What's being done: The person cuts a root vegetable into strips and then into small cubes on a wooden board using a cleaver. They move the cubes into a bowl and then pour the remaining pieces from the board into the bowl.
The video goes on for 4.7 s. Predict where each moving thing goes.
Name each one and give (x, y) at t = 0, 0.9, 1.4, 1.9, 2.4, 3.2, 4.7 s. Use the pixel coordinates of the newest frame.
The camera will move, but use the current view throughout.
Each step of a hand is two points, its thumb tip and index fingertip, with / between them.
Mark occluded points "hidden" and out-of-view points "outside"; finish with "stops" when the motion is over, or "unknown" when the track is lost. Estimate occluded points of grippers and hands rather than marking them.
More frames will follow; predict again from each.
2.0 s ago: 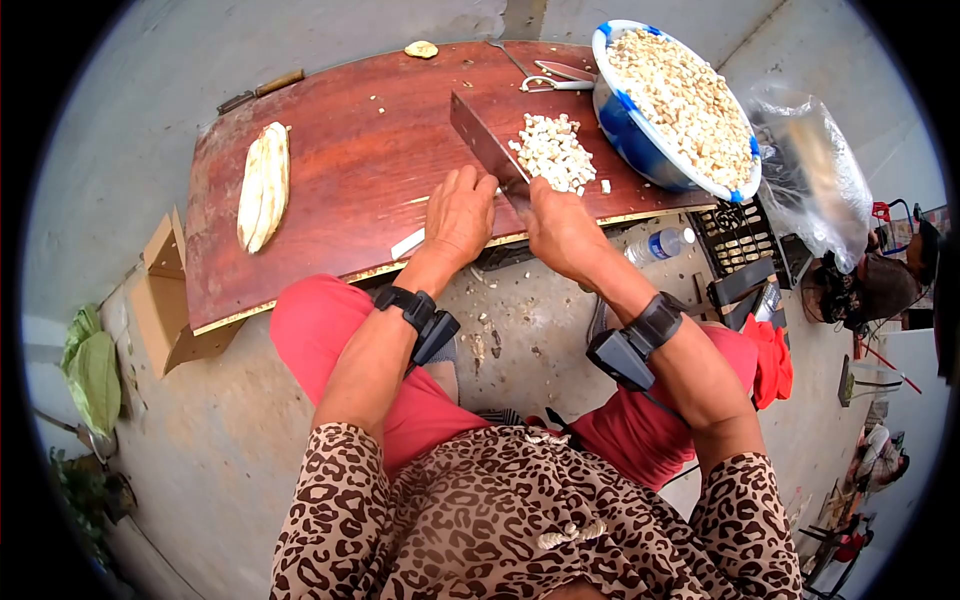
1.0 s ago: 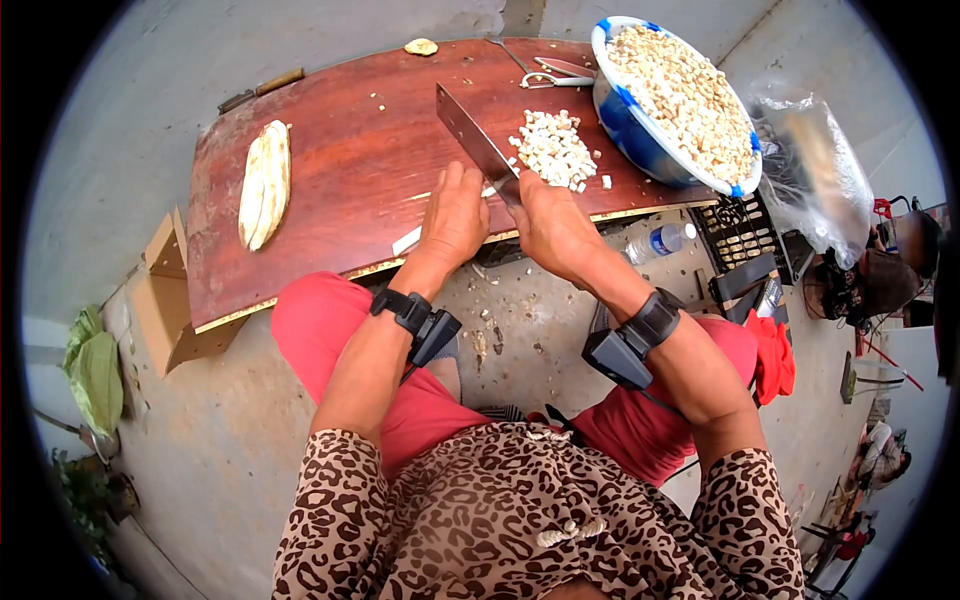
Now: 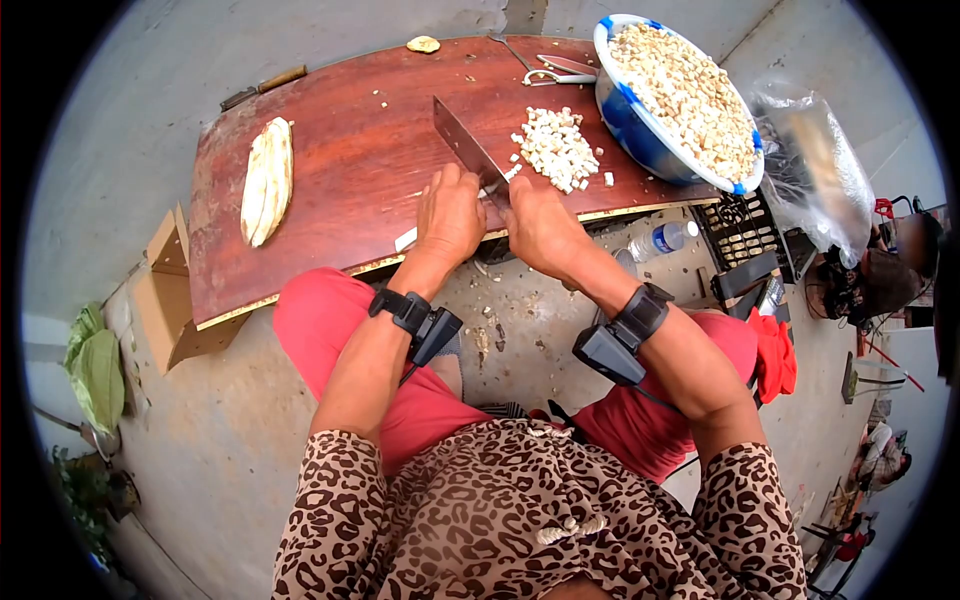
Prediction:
cleaver with green handle: (478, 156) (472, 169) (500, 152) (493, 152) (485, 160) (478, 160) (467, 175)
right hand: (521, 217)/(522, 205) (515, 221)/(513, 210) (534, 200)/(538, 193) (519, 203)/(529, 193) (523, 216)/(525, 208) (516, 218)/(521, 209) (508, 228)/(510, 218)

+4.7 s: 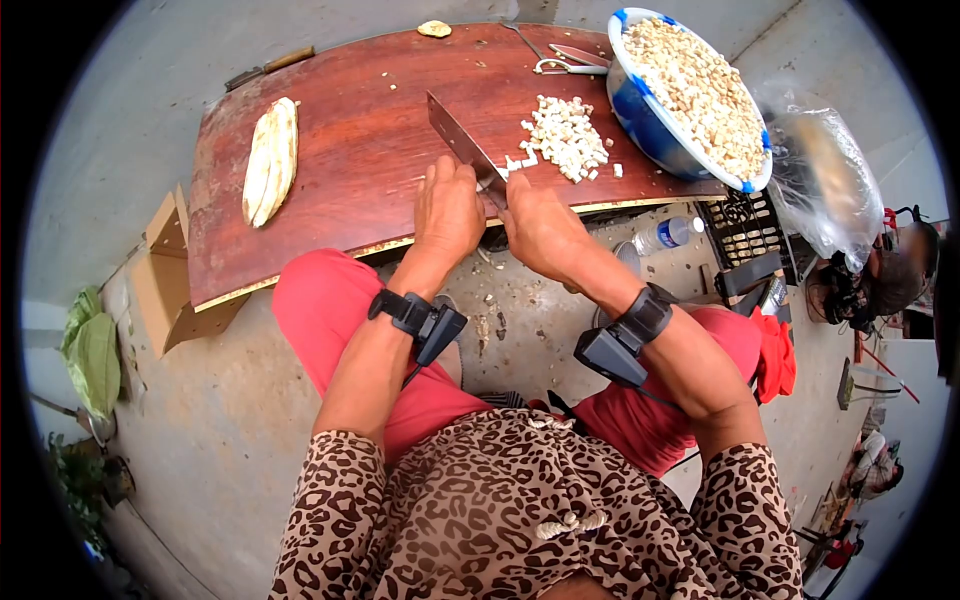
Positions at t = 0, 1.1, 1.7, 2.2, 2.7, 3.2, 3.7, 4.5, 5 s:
cleaver with green handle: (477, 159) (487, 159) (500, 144) (489, 150) (479, 153) (475, 157) (475, 153) (471, 158) (462, 166)
right hand: (517, 214)/(519, 204) (522, 208)/(532, 199) (530, 199)/(538, 190) (522, 204)/(529, 196) (517, 213)/(528, 203) (521, 214)/(522, 203) (510, 209)/(522, 199) (504, 213)/(518, 202) (506, 219)/(510, 209)

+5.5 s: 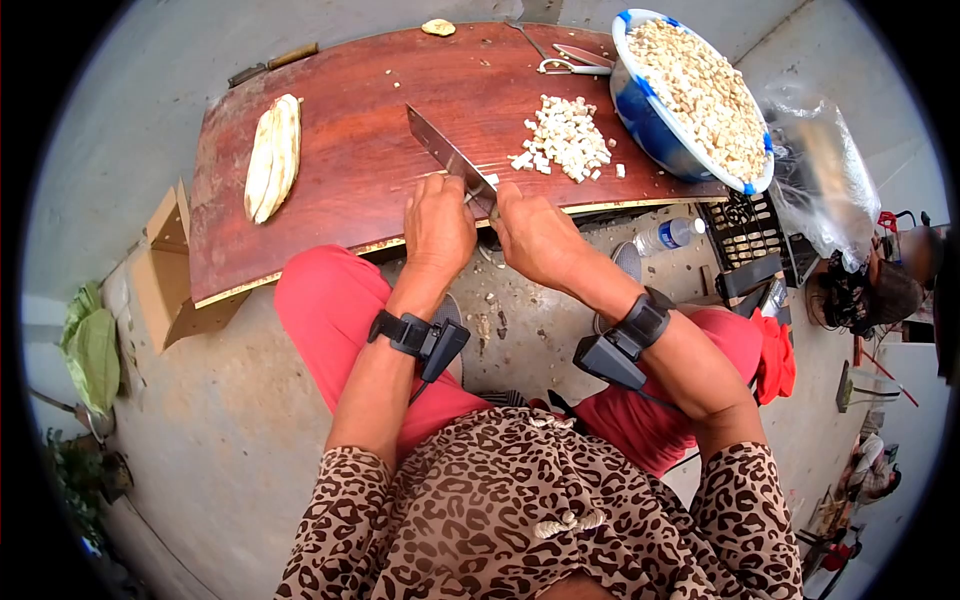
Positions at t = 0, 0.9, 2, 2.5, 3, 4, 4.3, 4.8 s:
cleaver with green handle: (463, 168) (458, 171) (519, 125) (513, 175) (497, 197) (528, 158) (520, 156) (518, 154)
thin white root strip: (465, 199) (461, 203) (484, 185) hidden hidden hidden hidden hidden
left hand: (459, 206)/(459, 190) (452, 207)/(455, 196) (462, 200)/(464, 185) (453, 192)/(454, 183) (422, 182)/(419, 170) (429, 188)/(425, 173) stops
right hand: (509, 223)/(513, 211) (503, 225)/(508, 213) (536, 175)/(545, 166) (540, 210)/(547, 201) (515, 234)/(517, 219) (558, 212)/(553, 193) (549, 212)/(544, 194) (533, 207)/(535, 188)

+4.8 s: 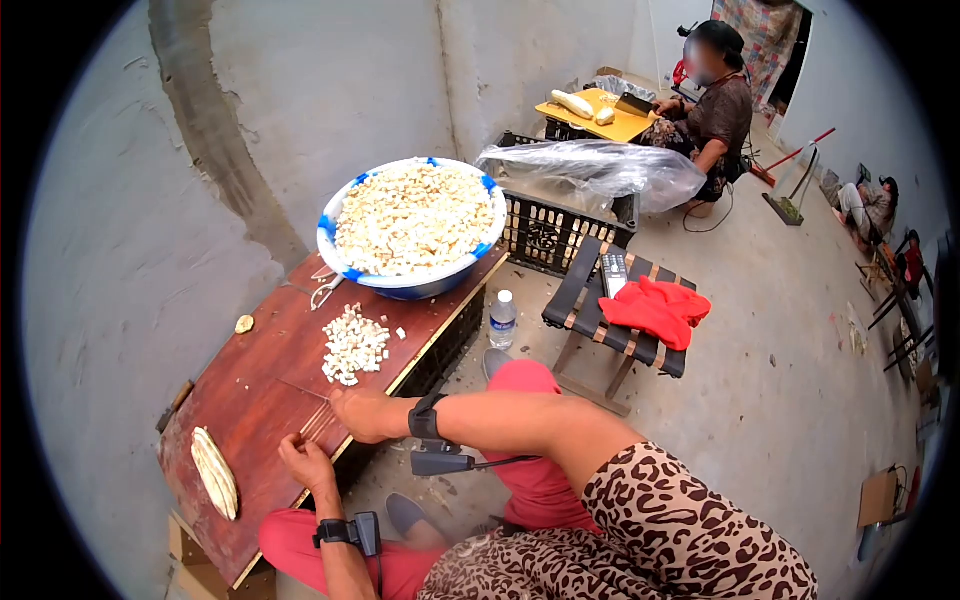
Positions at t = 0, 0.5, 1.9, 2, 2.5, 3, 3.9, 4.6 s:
cleaver with green handle: (317, 394) (312, 389) (308, 387) (309, 388) (311, 388) (318, 382) (383, 308) (351, 323)
left hand: (306, 444)/(297, 436) (292, 413)/(287, 409) (256, 389)/(287, 372) (256, 389)/(287, 373) (253, 391)/(283, 374) (253, 396)/(277, 385) (334, 384)/(302, 369) (343, 390)/(311, 372)
right hand: (351, 417)/(344, 404) (350, 410)/(343, 398) (310, 387)/(315, 395) (316, 390)/(319, 396) (319, 388)/(328, 394) (328, 384)/(334, 389) (416, 334)/(420, 325) (385, 350)/(385, 339)

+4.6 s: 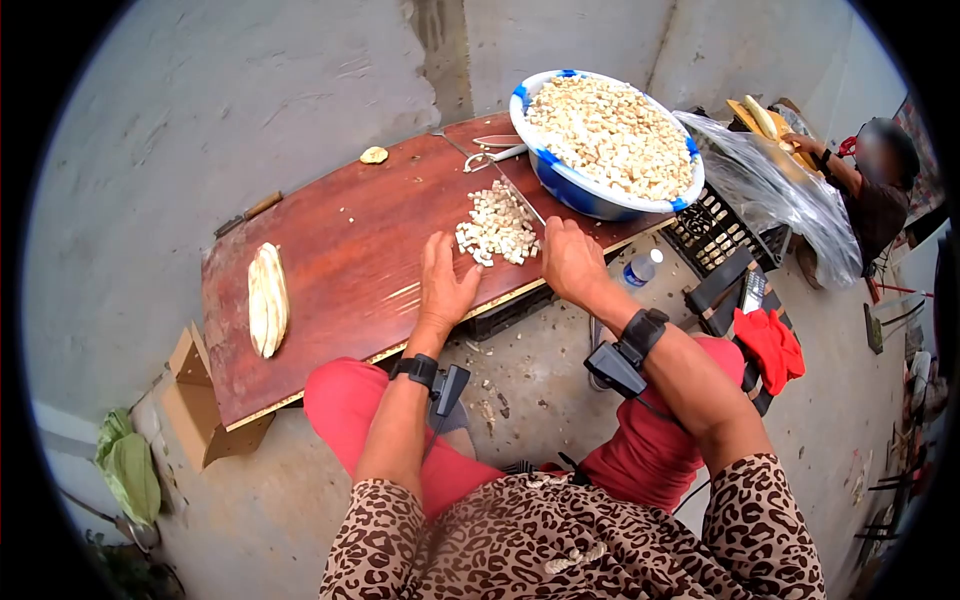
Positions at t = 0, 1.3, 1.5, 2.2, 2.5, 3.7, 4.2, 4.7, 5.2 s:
cleaver with green handle: (526, 204) (565, 250) (570, 275) (509, 264) (516, 255) (647, 143) (627, 153) (648, 139) (649, 152)
small pile of white root cubes: (498, 225) (497, 228) (497, 228) (486, 210) (498, 196) hidden hidden hidden hidden
left hand: (476, 268)/(447, 234) (488, 270)/(456, 235) (489, 259)/(453, 227) (514, 232)/(480, 202) (519, 212)/(485, 186) (594, 115)/(586, 102) (579, 100)/(573, 95) (544, 97)/(542, 95) (601, 128)/(619, 94)
right hand: (551, 249)/(555, 237) (572, 280)/(584, 284) (569, 302)/(570, 309) (501, 290)/(504, 292) (505, 278)/(508, 281) (655, 189)/(667, 186) (639, 191)/(647, 190) (657, 171)/(669, 174) (656, 188)/(665, 188)

